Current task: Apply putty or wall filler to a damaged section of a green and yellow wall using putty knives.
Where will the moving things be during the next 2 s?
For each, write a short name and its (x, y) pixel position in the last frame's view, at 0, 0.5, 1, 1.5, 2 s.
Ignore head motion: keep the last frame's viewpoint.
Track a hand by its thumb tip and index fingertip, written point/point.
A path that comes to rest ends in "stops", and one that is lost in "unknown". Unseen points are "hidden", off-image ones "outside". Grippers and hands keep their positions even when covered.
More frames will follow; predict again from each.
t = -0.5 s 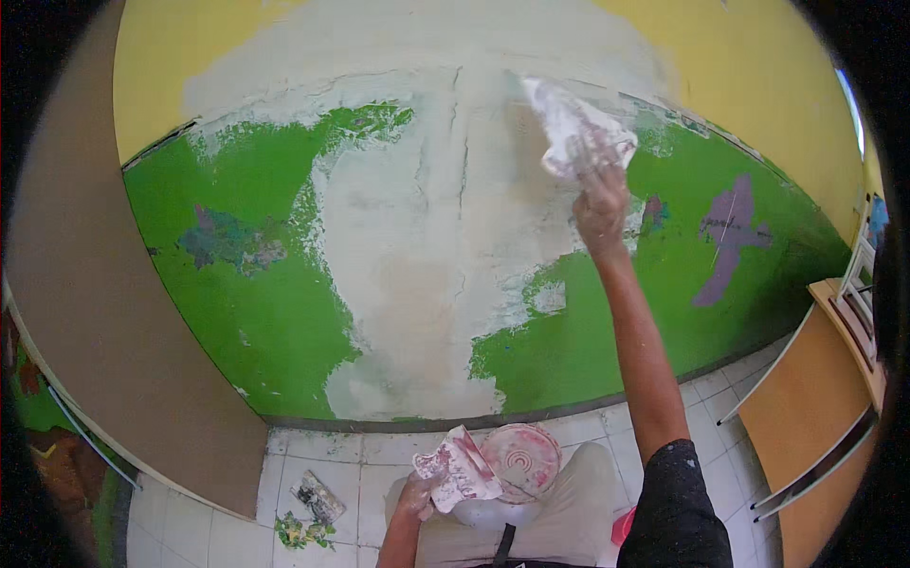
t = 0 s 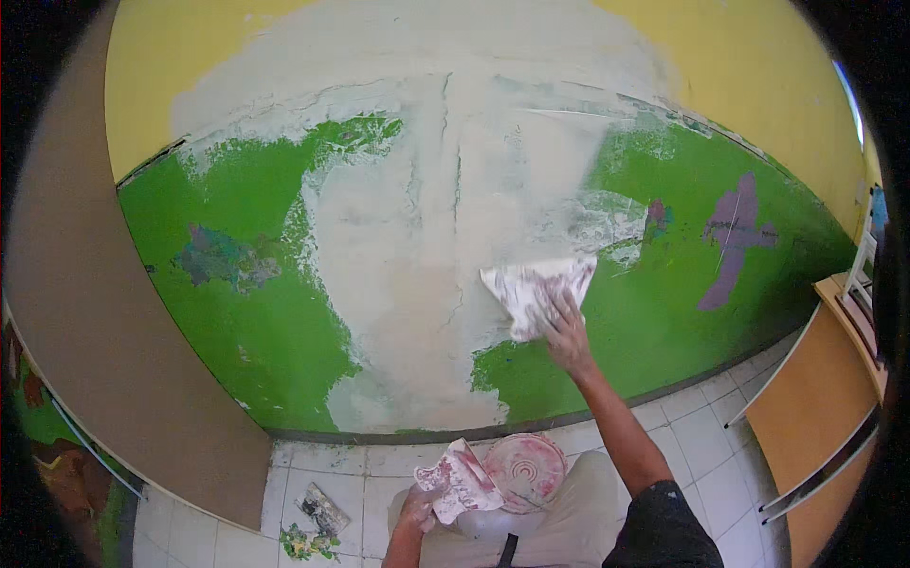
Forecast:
wide white putty knife: (537, 293) (583, 136) (596, 160) (559, 267) (535, 254)
left hand: (444, 484)/(447, 473) (443, 480)/(447, 470) (439, 484)/(441, 473) (445, 471)/(451, 461) (456, 468)/(461, 453)
right hand: (552, 321)/(535, 306) (599, 183)/(579, 150) (601, 206)/(590, 182) (571, 297)/(557, 283) (546, 288)/(527, 271)

